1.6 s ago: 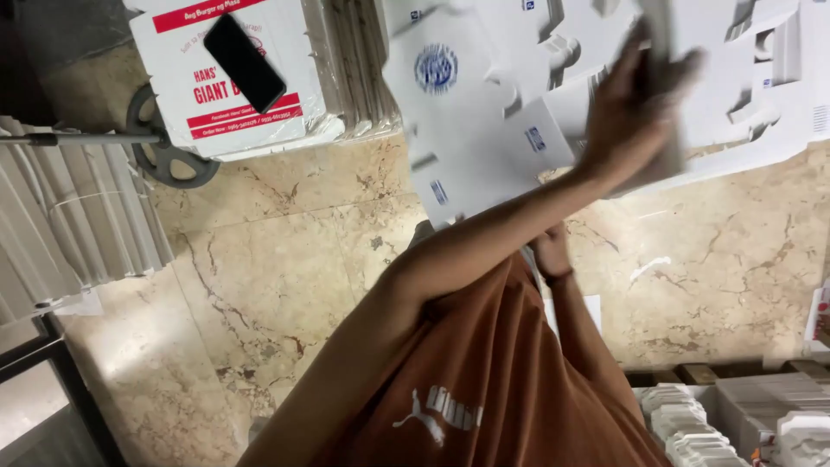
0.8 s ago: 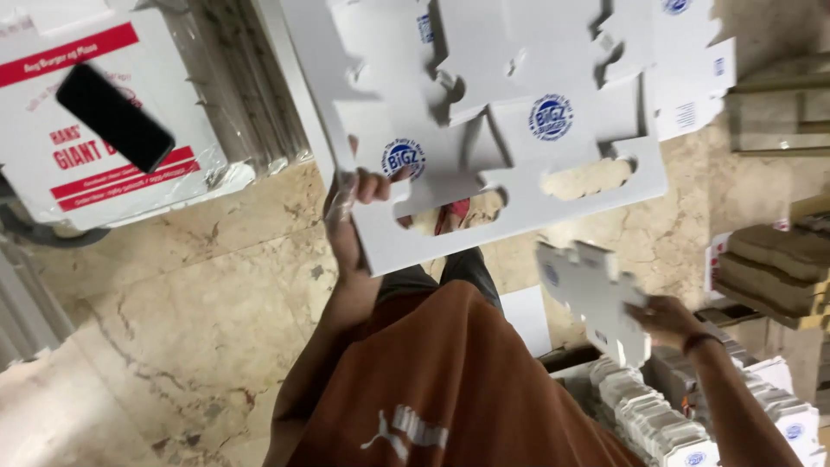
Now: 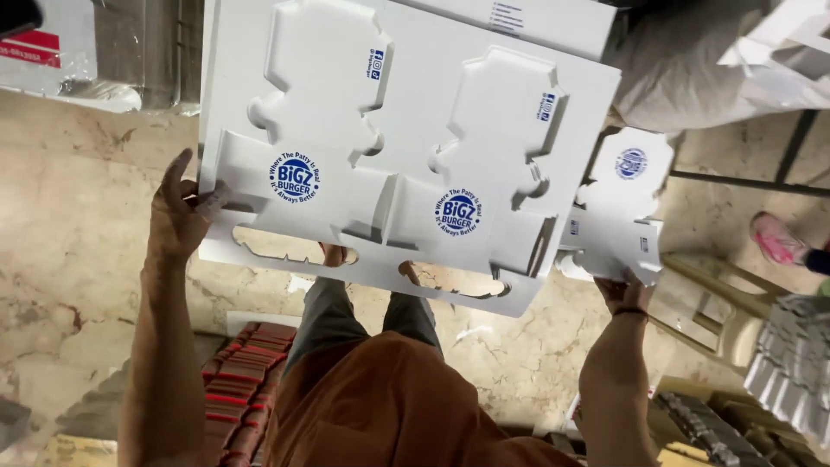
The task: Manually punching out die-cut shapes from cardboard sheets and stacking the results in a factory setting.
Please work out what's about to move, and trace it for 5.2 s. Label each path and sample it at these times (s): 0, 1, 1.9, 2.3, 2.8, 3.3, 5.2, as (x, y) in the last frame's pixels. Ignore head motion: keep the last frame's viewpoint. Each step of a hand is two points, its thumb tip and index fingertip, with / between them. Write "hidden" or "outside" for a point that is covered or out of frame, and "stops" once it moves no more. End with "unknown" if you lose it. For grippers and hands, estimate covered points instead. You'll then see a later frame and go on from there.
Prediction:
white cardboard frames with punched-out holes: (402, 149) (421, 161) (423, 152) (436, 149) (442, 164) (419, 97) outside
left hand: (222, 189)/(196, 160) (237, 191)/(196, 141) (256, 122)/(250, 50) (257, 120)/(222, 92) (134, 211)/(48, 164) (260, 39)/(208, 10) outside
right hand: (624, 271)/(623, 265) (478, 328)/(491, 284) (515, 195)/(566, 142) (538, 197)/(586, 196) (657, 318)/(655, 316) (568, 115)/(617, 99) unknown

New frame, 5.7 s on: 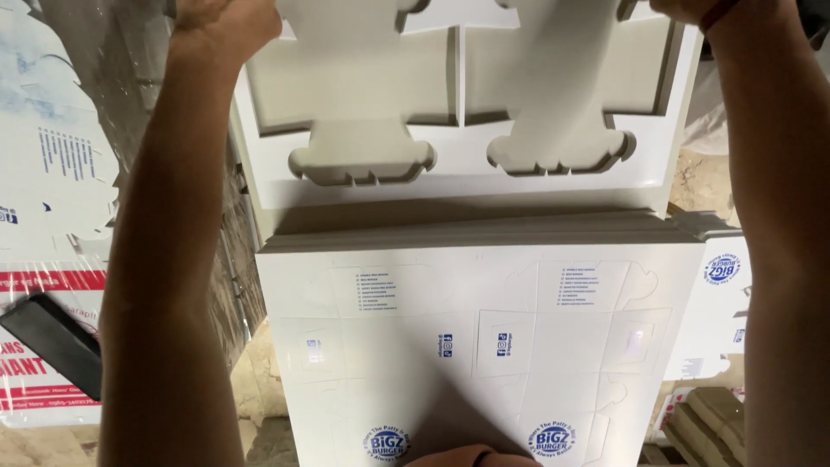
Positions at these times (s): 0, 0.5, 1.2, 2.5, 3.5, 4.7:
white cardboard frames with punched-out holes: (464, 52) (468, 136) stops
bunch of white BigZ Burger die-cut sheets: (473, 357) (473, 357) (482, 337) (477, 375) (467, 345) (459, 383)
left hand: outside/(205, 13) (251, 176)/(227, 157) (346, 441)/(313, 422) (319, 466)/(317, 437) (318, 452)/(305, 433) (325, 451)/(299, 433)

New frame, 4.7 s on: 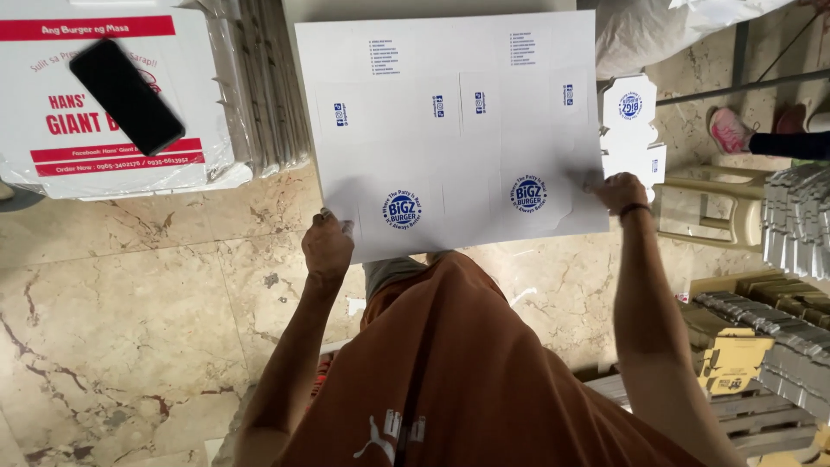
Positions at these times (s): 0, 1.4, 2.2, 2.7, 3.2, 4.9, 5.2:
bunch of white BigZ Burger die-cut sheets: (456, 132) (470, 197) (578, 66) (478, 178) (462, 173) (468, 184) (462, 179)
left hand: (349, 227)/(326, 218) (345, 298)/(334, 282) outside (348, 285)/(320, 253) (507, 249)/(503, 197) (526, 185)/(531, 150) (533, 194)/(548, 138)
right hand: (587, 189)/(595, 190) (582, 244)/(582, 236) outside (596, 259)/(601, 244) (558, 247)/(546, 234) (580, 228)/(598, 247) (572, 212)/(569, 218)

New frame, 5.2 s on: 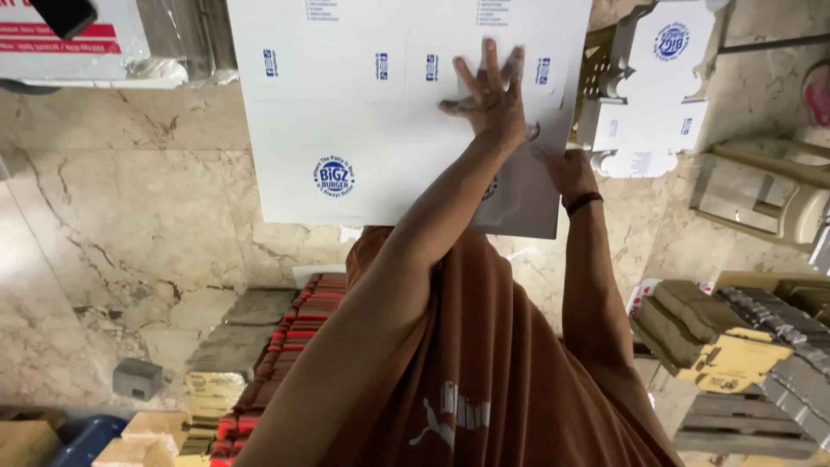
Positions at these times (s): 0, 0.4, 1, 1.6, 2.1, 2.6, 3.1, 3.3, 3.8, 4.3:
bunch of white BigZ Burger die-cut sheets: (407, 91) (411, 97) (415, 92) (409, 101) (398, 107) (408, 121) (413, 135) (408, 131) (416, 145) (406, 134)
left hand: (495, 121)/(518, 46) (533, 124)/(521, 52) (555, 91)/(563, 71) (441, 147)/(467, 109) (435, 152)/(482, 105) (380, 169)/(425, 126) (369, 193)/(374, 127) (355, 183)/(373, 129) (338, 183)/(368, 124) (336, 172)/(343, 115)
right hand: (532, 149)/(531, 156) (543, 156)/(563, 170) (565, 49)/(573, 71) (635, 148)/(631, 145) (423, 193)/(426, 178) (389, 209)/(386, 208) (376, 209)/(385, 231) (375, 215)/(387, 232) (335, 219)/(334, 215) (303, 214)/(300, 207)

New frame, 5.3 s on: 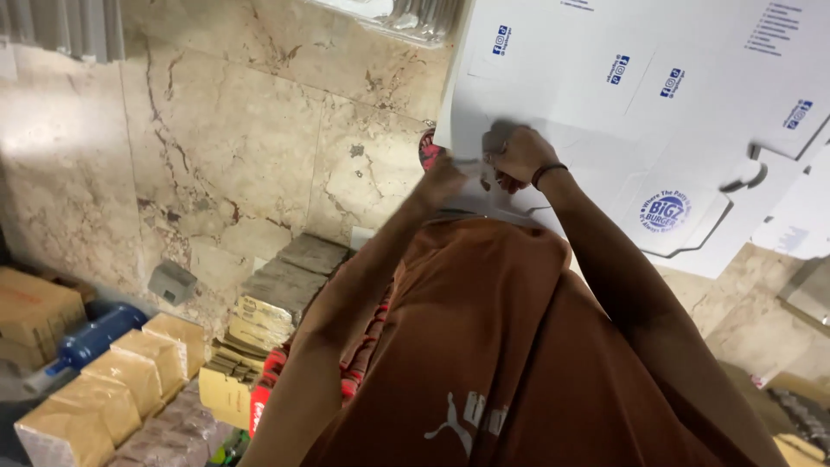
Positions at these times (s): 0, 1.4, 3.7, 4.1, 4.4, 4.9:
bunch of white BigZ Burger die-cut sheets: (635, 110) (612, 87) (626, 99) (623, 103) (621, 105) (641, 103)
left hand: (484, 168)/(479, 154) (470, 124)/(480, 136) (472, 168)/(478, 163) (449, 175)/(455, 168) (518, 121)/(518, 83) (563, 118)/(573, 36)
right hand: (482, 170)/(501, 181) (485, 97)/(507, 120) (618, 170)/(625, 206) (603, 178)/(622, 213) (573, 174)/(595, 181) (600, 170)/(617, 198)

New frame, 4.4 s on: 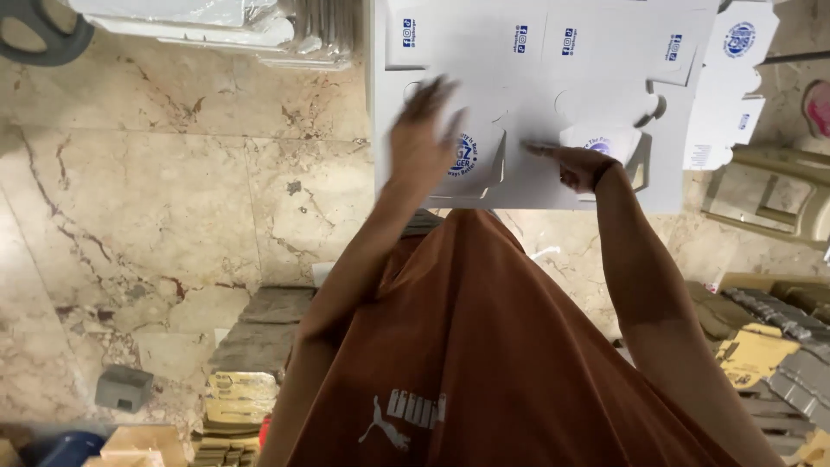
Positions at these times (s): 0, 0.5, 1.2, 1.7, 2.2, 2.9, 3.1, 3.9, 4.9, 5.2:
bunch of white BigZ Burger die-cut sheets: (542, 78) (556, 74) (556, 78) (557, 59) (554, 62) (556, 63) (551, 59) (555, 55) (544, 83) (586, 124)
left hand: (460, 113)/(450, 78) (493, 103)/(482, 28) (482, 101)/(482, 28) (494, 105)/(506, 61) (561, 124)/(518, 138) (558, 129)/(517, 123) (569, 145)/(557, 147) (595, 130)/(552, 138) outside (681, 93)/(667, 85)
right hand: (521, 149)/(539, 151) (540, 140)/(563, 161) (571, 138)/(552, 144) (551, 132)/(546, 152) (579, 127)/(588, 150) (578, 103)/(594, 131) (572, 103)/(577, 109) (573, 125)/(576, 127) (553, 184)/(540, 178) (548, 207)/(537, 195)

